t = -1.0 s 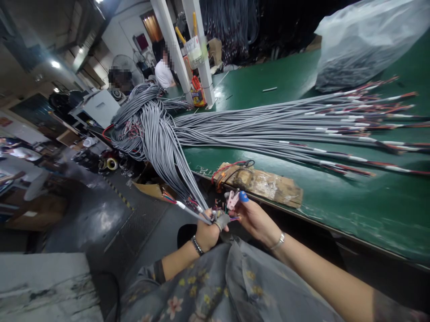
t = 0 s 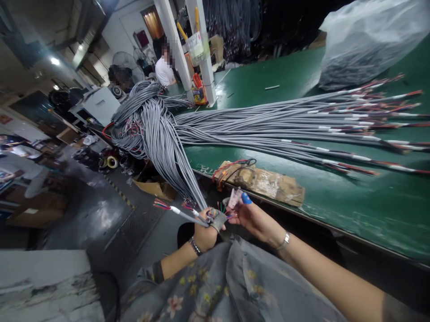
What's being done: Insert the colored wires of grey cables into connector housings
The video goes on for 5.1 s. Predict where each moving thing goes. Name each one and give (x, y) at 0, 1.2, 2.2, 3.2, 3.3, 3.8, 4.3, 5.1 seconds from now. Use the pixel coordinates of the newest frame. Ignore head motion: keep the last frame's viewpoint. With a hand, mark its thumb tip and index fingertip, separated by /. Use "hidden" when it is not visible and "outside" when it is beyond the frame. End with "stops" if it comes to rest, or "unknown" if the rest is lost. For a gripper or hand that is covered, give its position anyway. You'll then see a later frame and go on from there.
bunch of grey cables with colored wire ends: (199, 220) (200, 216) (201, 221) (204, 219) (203, 219) (208, 221) (200, 217) (206, 210)
left hand: (226, 212)/(222, 223) (228, 212)/(228, 226) (230, 218)/(226, 231) (232, 221)/(229, 231) (229, 217)/(227, 228) (232, 226)/(225, 233) (224, 213)/(223, 226) (236, 212)/(229, 225)
right hand: (239, 195)/(229, 204) (244, 193)/(233, 204) (232, 217)/(230, 218) (226, 211)/(227, 216) (229, 209)/(228, 215) (222, 221)/(229, 221) (226, 213)/(230, 219) (241, 191)/(233, 206)

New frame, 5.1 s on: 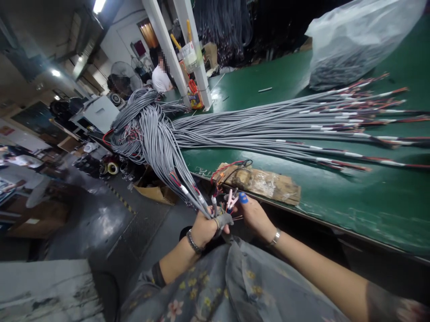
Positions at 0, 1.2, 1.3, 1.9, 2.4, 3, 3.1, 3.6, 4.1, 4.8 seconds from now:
bunch of grey cables with colored wire ends: (206, 212) (205, 211) (205, 211) (203, 215) (204, 213) (199, 219) (200, 219) (203, 217) (199, 221) (197, 220)
left hand: (234, 213)/(228, 227) (230, 213)/(226, 228) (231, 214)/(227, 227) (231, 217)/(225, 231) (230, 211)/(228, 226) (223, 213)/(224, 227) (224, 212)/(226, 225) (229, 209)/(229, 224) (227, 214)/(226, 228) (225, 216)/(225, 230)
right hand: (238, 192)/(232, 208) (240, 192)/(229, 203) (239, 192)/(226, 200) (238, 188)/(227, 195) (240, 193)/(226, 198) (236, 192)/(226, 197) (236, 193)/(228, 199) (238, 191)/(229, 198) (243, 193)/(230, 202) (232, 214)/(230, 216)

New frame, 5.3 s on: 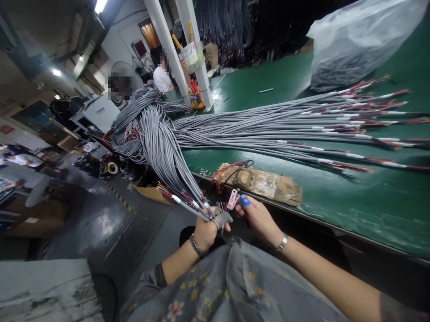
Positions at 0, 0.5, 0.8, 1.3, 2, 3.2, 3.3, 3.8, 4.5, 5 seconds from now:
bunch of grey cables with colored wire ends: (202, 215) (205, 215) (205, 216) (200, 219) (202, 218) (198, 215) (198, 216) (211, 227) (171, 226) (203, 219)
pink plastic clip: (233, 199) (233, 200) (234, 200) (232, 200) (233, 199) (234, 200) (235, 201) (227, 208) (233, 203) (235, 200)
left hand: (229, 211)/(228, 224) (230, 214)/(228, 228) (232, 214)/(228, 229) (229, 215)/(228, 228) (229, 212)/(227, 228) (224, 216)/(224, 213) (226, 219)/(224, 213) (236, 232)/(233, 227) (182, 215)/(195, 212) (228, 219)/(231, 215)
right hand: (237, 195)/(234, 206) (241, 191)/(230, 200) (241, 190)/(231, 199) (239, 193)/(229, 200) (239, 189)/(228, 196) (242, 203)/(235, 206) (239, 212)/(235, 216) (229, 245)/(223, 238) (236, 242)/(238, 246) (226, 230)/(234, 237)

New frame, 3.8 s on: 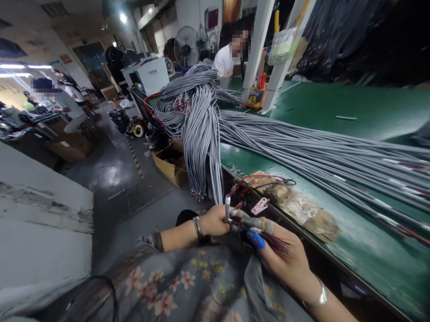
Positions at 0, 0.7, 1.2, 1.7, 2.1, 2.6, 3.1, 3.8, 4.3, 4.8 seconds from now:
bunch of grey cables with colored wire ends: (227, 215) (190, 197) (220, 205) (221, 207) (228, 210) (222, 208) (223, 208) (222, 209) (221, 209) (218, 203)
left hand: (247, 231)/(245, 226) (206, 192)/(215, 196) (250, 216)/(248, 216) (245, 216)/(235, 223) (245, 229)/(233, 232) (250, 220)/(237, 228) (251, 220)/(236, 228) (248, 224)/(235, 230) (250, 219)/(237, 228) (245, 217)/(235, 224)
right hand: (247, 235)/(243, 228) (248, 237)/(245, 242) (241, 224)/(240, 234) (249, 218)/(245, 226) (243, 217)/(243, 221) (246, 211)/(244, 218) (247, 211)/(243, 217) (245, 213)/(239, 212) (245, 210)/(242, 214) (266, 210)/(250, 212)

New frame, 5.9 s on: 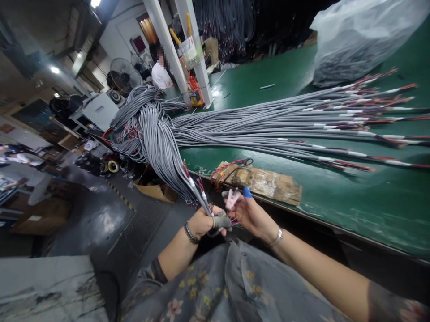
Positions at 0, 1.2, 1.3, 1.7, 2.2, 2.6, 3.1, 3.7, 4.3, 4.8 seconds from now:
bunch of grey cables with colored wire ends: (207, 208) (202, 216) (202, 216) (204, 212) (201, 218) (204, 214) (199, 219) (203, 214) (202, 223) (202, 221)
left hand: (234, 220)/(230, 228) (230, 216)/(229, 229) (231, 214)/(229, 227) (233, 212)/(229, 224) (228, 216)/(227, 229) (232, 211)/(230, 224) (226, 215)/(226, 228) (230, 211)/(227, 223) (228, 218)/(225, 232) (231, 221)/(227, 234)
right hand: (240, 186)/(227, 196) (237, 191)/(228, 198) (237, 192)/(228, 198) (236, 192)/(226, 196) (237, 194)/(228, 200) (236, 193)/(227, 196) (236, 193)/(228, 198) (238, 194)/(229, 196) (229, 217)/(227, 218) (224, 219)/(226, 220)

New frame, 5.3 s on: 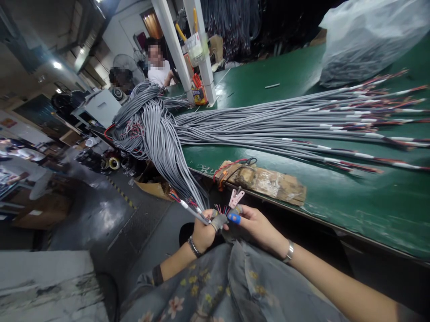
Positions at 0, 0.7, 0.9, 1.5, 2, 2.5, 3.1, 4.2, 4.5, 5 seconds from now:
right hand: (228, 216)/(231, 219) (229, 217)/(233, 220) (232, 214)/(235, 220) (241, 192)/(231, 199) (243, 190)/(234, 198) (242, 191)/(230, 199) (243, 187)/(230, 194) (243, 189)/(231, 196) (230, 210)/(228, 213) (232, 218)/(230, 216)

